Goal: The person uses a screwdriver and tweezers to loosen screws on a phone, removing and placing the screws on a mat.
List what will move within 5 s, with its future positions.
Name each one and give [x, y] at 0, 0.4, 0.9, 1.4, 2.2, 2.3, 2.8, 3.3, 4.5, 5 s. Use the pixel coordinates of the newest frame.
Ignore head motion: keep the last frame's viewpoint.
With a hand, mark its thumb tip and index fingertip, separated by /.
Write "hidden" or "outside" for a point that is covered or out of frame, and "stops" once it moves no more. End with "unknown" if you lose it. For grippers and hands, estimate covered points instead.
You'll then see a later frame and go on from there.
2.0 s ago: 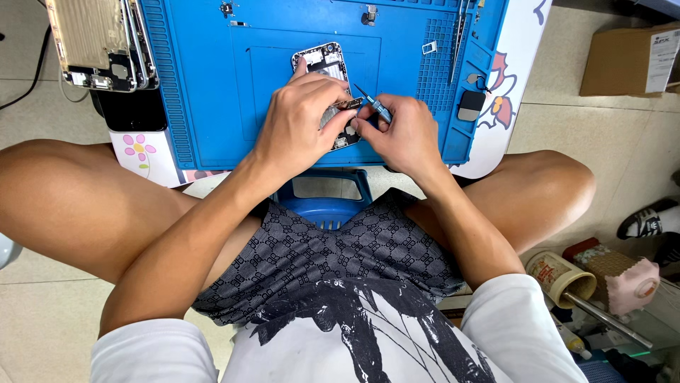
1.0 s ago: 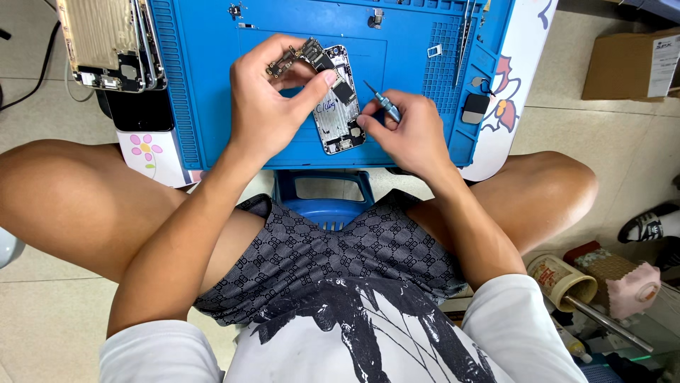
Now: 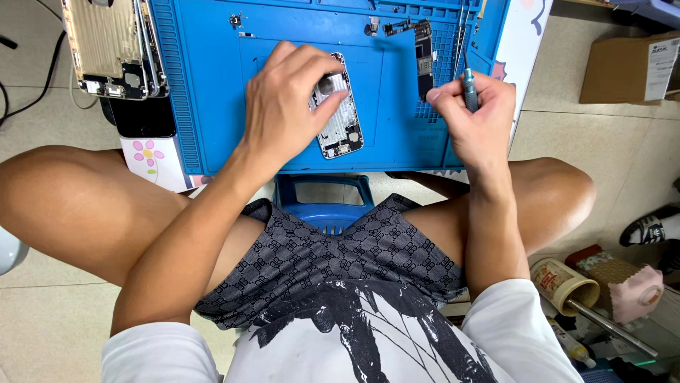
silver phone back housing: [334, 105] [334, 105] [328, 109] [329, 139] [336, 140] [337, 140] [340, 144] [347, 149] stops
L-shaped phone logic board: [424, 55] [392, 77] [380, 86] [375, 81] [373, 86] stops
blue precision screwdriver: [470, 89] [431, 101] [403, 112] [395, 110] [392, 114] [392, 116] [394, 109] [433, 92] [400, 100] [395, 100]
left hand: [348, 93]/[338, 70] [344, 114]/[335, 71] [350, 123]/[348, 75] [354, 113]/[368, 72] [359, 110]/[362, 61] [361, 110]/[363, 60] [363, 109]/[364, 59] [362, 109]/[367, 75] [370, 119]/[372, 80] [371, 118]/[372, 80]
right hand: [434, 92]/[428, 99] [403, 105]/[400, 116] [384, 118]/[391, 131] [378, 112]/[394, 129] [377, 116]/[397, 130] [375, 117]/[395, 130] [378, 113]/[397, 124] [414, 94]/[409, 96] [392, 100]/[388, 96] [387, 103]/[387, 100]

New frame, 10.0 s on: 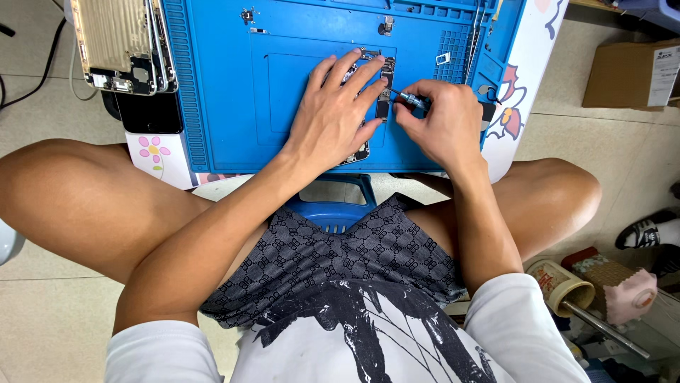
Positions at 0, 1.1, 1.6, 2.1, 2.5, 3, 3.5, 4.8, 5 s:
silver phone back housing: [360, 152] [344, 100] [343, 114] [343, 116] [342, 117] [360, 95] [350, 108] [372, 74] [357, 56]
blue precision screwdriver: [412, 100] [485, 72] [400, 109] [400, 111] [376, 128] [409, 112] [395, 122] [420, 100] [411, 107]
left hand: [381, 120]/[383, 80] [354, 134]/[347, 135] [329, 87]/[319, 73] [312, 67]/[307, 71] [315, 67]/[313, 76] [354, 85]/[331, 108] [344, 75]/[352, 87] [367, 118]/[364, 110] [364, 103]/[358, 89]
right hand: [400, 104]/[402, 102] [477, 64]/[446, 70] [399, 119]/[389, 117] [392, 115]/[374, 112] [359, 126]/[366, 121] [376, 105]/[382, 123] [366, 118]/[373, 130] [387, 88]/[384, 106] [370, 107]/[378, 105]

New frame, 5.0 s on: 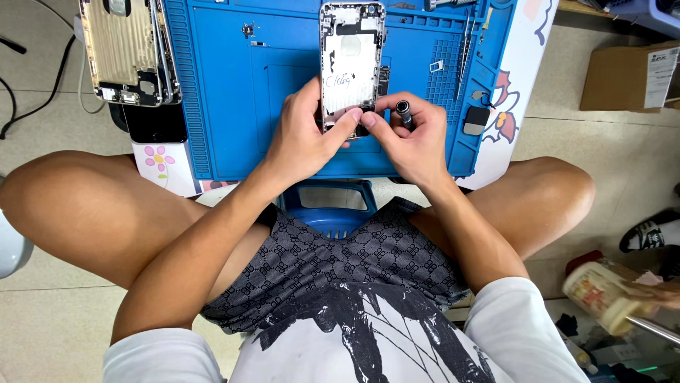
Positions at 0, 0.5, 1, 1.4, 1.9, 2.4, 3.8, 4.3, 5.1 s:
silver phone back housing: [352, 67] [347, 69] [345, 69] [349, 71] [351, 74] [333, 62] [323, 63] [342, 94] [321, 76]
blue precision screwdriver: [405, 114] [403, 123] [401, 124] [404, 118] [402, 122] [442, 103] [396, 122] [385, 117] [387, 115]
left hand: [359, 111]/[353, 98] [365, 112]/[350, 87] [352, 104]/[348, 88] [353, 106]/[352, 91] [362, 111]/[357, 91] [350, 97]/[346, 72] [346, 97]/[334, 61] [344, 102]/[338, 96] [343, 95]/[330, 77]
right hand: [366, 114]/[374, 113] [374, 113]/[369, 116] [376, 110]/[366, 116] [370, 115]/[372, 116] [366, 118]/[371, 120] [451, 95]/[420, 85] [379, 115]/[385, 112] [389, 106]/[381, 126] [387, 108]/[383, 123]

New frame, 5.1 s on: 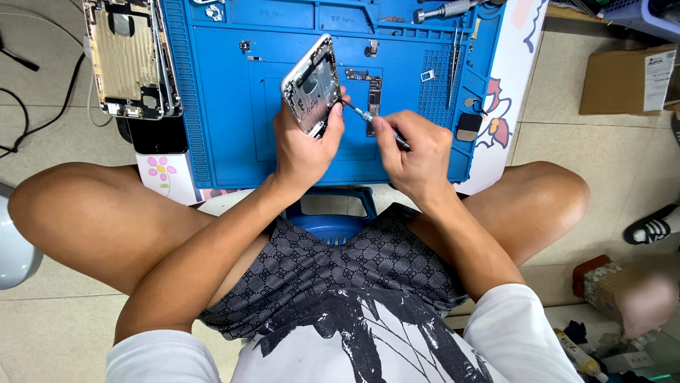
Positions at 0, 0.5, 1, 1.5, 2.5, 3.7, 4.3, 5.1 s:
silver phone back housing: [313, 87] [319, 89] [322, 87] [327, 85] [327, 85] [333, 89] [338, 92] [342, 93]
blue precision screwdriver: [378, 123] [385, 122] [383, 123] [382, 123] [384, 123] [419, 145] [405, 147] [404, 147]
left hand: [336, 105]/[322, 88] [341, 105]/[326, 86] [344, 104]/[331, 87] [348, 105]/[334, 86] [349, 109]/[335, 90] [353, 124]/[342, 104] [354, 126]/[347, 100] [355, 127]/[349, 99]
right hand: [378, 116]/[375, 131] [373, 116]/[377, 116] [369, 117]/[373, 120] [367, 119]/[373, 112] [372, 117]/[373, 116] [402, 140]/[400, 134] [395, 143]/[394, 142] [396, 139]/[393, 141]

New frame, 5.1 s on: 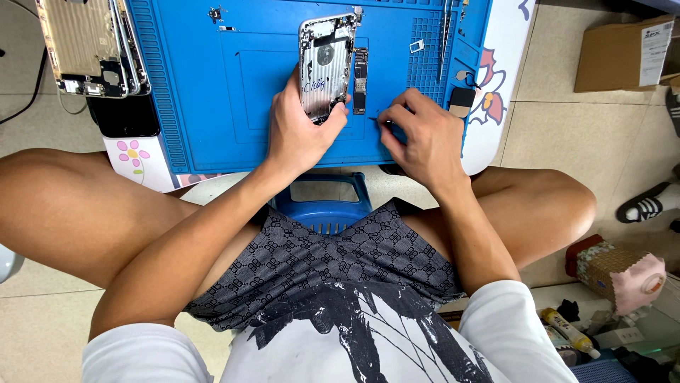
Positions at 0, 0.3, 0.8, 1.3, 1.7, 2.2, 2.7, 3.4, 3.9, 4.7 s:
blue precision screwdriver: [394, 127] [382, 121] [398, 118] [396, 119] [391, 122] [400, 116] [398, 118] [402, 96] [391, 96] [385, 100]
right hand: [386, 118]/[383, 120] [387, 114]/[385, 123] [387, 115]/[377, 119] [386, 119]/[372, 118] [391, 121]/[369, 119] [396, 121]/[373, 118] [381, 120]/[375, 113] [378, 113]/[380, 110] [372, 111]/[378, 113] [372, 116]/[376, 117]

